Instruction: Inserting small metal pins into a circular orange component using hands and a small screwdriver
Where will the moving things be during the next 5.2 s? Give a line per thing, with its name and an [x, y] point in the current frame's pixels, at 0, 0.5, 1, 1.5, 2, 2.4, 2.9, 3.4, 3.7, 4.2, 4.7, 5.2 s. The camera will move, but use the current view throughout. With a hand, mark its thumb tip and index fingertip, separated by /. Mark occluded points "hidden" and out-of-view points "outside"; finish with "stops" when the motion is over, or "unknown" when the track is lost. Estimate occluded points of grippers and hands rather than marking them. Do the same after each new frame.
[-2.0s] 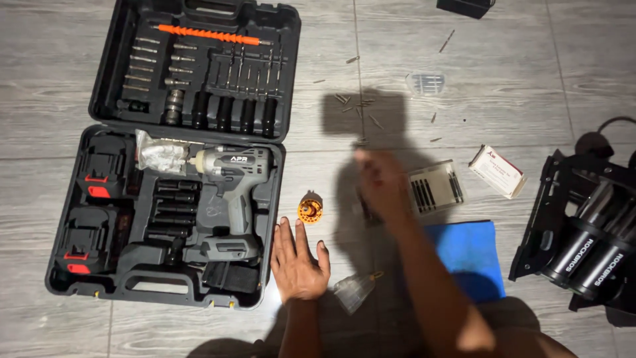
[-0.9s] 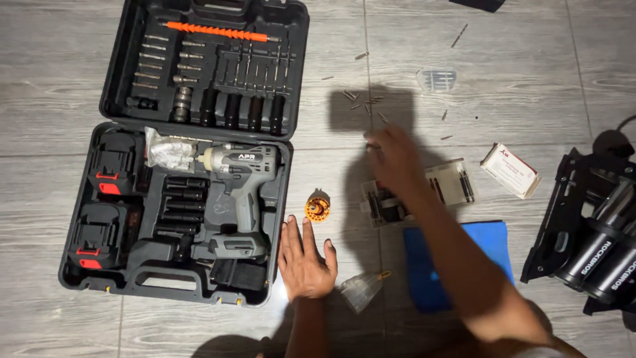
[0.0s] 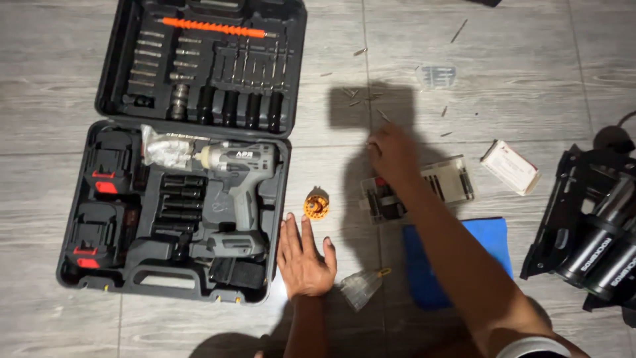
small metal bit: hidden hidden [366, 217] [347, 193] [326, 203] [328, 206] [329, 209] hidden hidden hidden hidden hidden
small metal bit: hidden hidden hidden hidden hidden hidden hidden hidden hidden [369, 147] [352, 170] [331, 197]
right hand: [371, 146]/[370, 145] [379, 177]/[376, 157] [373, 217]/[369, 208] [349, 198]/[343, 176] [333, 201]/[324, 198] [331, 206]/[326, 202] [334, 211]/[327, 207] [335, 216]/[326, 202] [327, 224]/[324, 202] [377, 155]/[377, 154] [378, 155]/[383, 163] [340, 200]/[332, 196]

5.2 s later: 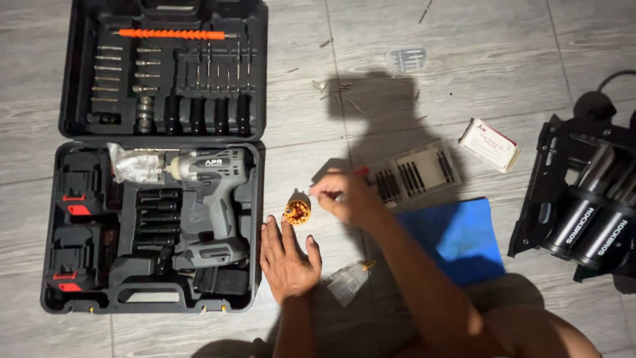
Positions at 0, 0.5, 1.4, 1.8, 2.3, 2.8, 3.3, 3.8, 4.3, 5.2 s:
round orange bit holder with screwdriver: [297, 212] [297, 212] [297, 212] [297, 212] [297, 212] [297, 212] [297, 212] [295, 196] [296, 203] [296, 207]
small metal bit: hidden hidden hidden hidden hidden [303, 198] [307, 195] [313, 190] stops
left hand: [309, 239]/[284, 218] [310, 238]/[285, 218] [310, 238]/[285, 218] [310, 238]/[285, 217] [310, 237]/[285, 217] [308, 239]/[284, 218] [313, 218]/[284, 198] [320, 196]/[286, 174] [325, 204]/[289, 176] [320, 210]/[284, 181]
right hand: [319, 196]/[310, 192] [311, 198]/[304, 200] [317, 183]/[311, 177] [331, 156]/[331, 151] [333, 163]/[337, 164] [307, 195]/[304, 196] [308, 202]/[302, 202] [323, 186]/[319, 181] [328, 194]/[325, 189] [323, 196]/[313, 185]

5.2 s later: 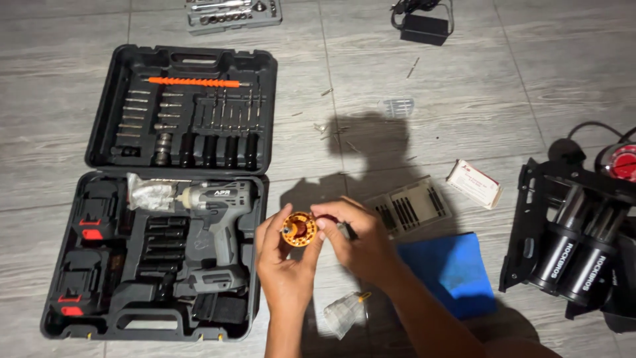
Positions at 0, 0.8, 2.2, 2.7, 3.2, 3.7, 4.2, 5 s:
round orange bit holder with screwdriver: [299, 229] [275, 223] [366, 270] [364, 271] [369, 277] [385, 290] [382, 287] [366, 286]
small metal bit: hidden hidden [399, 270] [399, 277] [416, 264] [412, 278] [403, 274] hidden
left hand: [320, 234]/[288, 207] [298, 225]/[259, 208] [387, 283]/[361, 245] [385, 283]/[360, 245] [387, 292]/[368, 249] [397, 305]/[391, 257] [392, 302]/[388, 255] [378, 308]/[362, 257]
right hand: [323, 221]/[315, 211] [363, 157]/[364, 164] [409, 277]/[418, 267] [401, 287]/[411, 282] [416, 277]/[426, 272] [420, 292]/[423, 288] [421, 288]/[406, 284] [398, 293]/[395, 269]

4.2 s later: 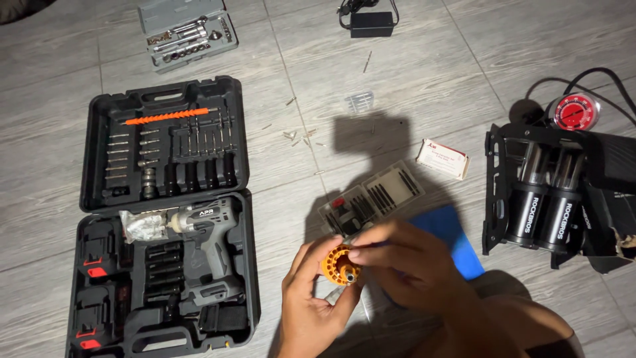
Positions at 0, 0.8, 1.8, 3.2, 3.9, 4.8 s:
round orange bit holder with screwdriver: [341, 266] [327, 267] [261, 263] [331, 282] [337, 280] [328, 284]
left hand: [354, 277]/[341, 236] [342, 284]/[321, 242] [292, 252]/[249, 250] [346, 285]/[337, 256] [351, 285]/[343, 256] [351, 287]/[340, 261]
right hand: [367, 259]/[352, 257] [348, 267]/[342, 246] [331, 144]/[329, 145] [357, 280]/[362, 269] [364, 281]/[357, 269] [359, 290]/[351, 284]

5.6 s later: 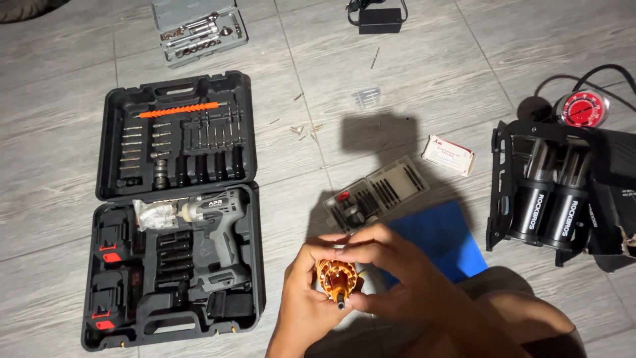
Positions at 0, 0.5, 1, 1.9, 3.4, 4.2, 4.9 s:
round orange bit holder with screwdriver: [337, 276] [332, 266] [324, 261] [274, 250] [317, 265] stops
small metal bit: hidden hidden hidden hidden [342, 247] [329, 253] [328, 247]
left hand: [362, 296]/[339, 255] [348, 278]/[343, 244] [345, 268]/[336, 235] [296, 259]/[269, 232] [335, 280]/[318, 243] [337, 282]/[323, 247] [338, 276]/[324, 246]
right hand: [347, 300]/[338, 256] [355, 321]/[360, 264] unknown

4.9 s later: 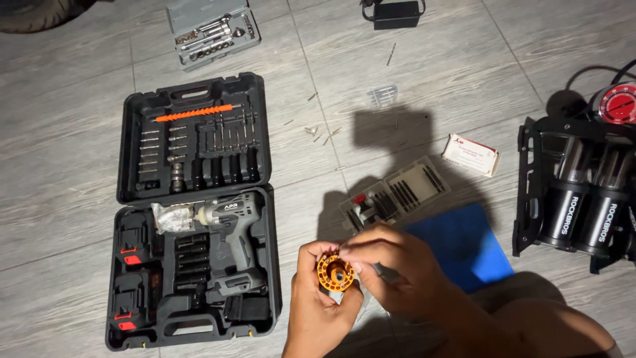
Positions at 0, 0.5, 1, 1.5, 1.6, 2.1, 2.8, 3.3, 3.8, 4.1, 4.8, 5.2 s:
round orange bit holder with screwdriver: [336, 271] [333, 264] [314, 261] [290, 251] [288, 251] [298, 256] [327, 262] [327, 260] [344, 262] [353, 263] stops
small metal bit: hidden hidden hidden hidden hidden hidden [385, 255] [373, 245] [370, 242] [375, 272] [359, 267] [357, 267]
left hand: [353, 282]/[338, 251] [349, 278]/[335, 246] [334, 270]/[313, 239] [313, 254]/[289, 231] [310, 254]/[285, 231] [318, 265]/[294, 231] [352, 270]/[325, 240] [351, 268]/[326, 239] [365, 266]/[337, 242] [365, 269]/[344, 242] [361, 270]/[348, 243] [359, 266]/[347, 244]
right hand: [358, 262]/[346, 255] [362, 256]/[346, 248] [395, 196]/[390, 186] [355, 140]/[346, 140] [347, 137]/[340, 133] [359, 160]/[357, 155] [395, 251]/[388, 240] [384, 242]/[380, 235] [392, 237]/[378, 235] [388, 276]/[394, 259] [373, 276]/[366, 267] [366, 271]/[363, 265]

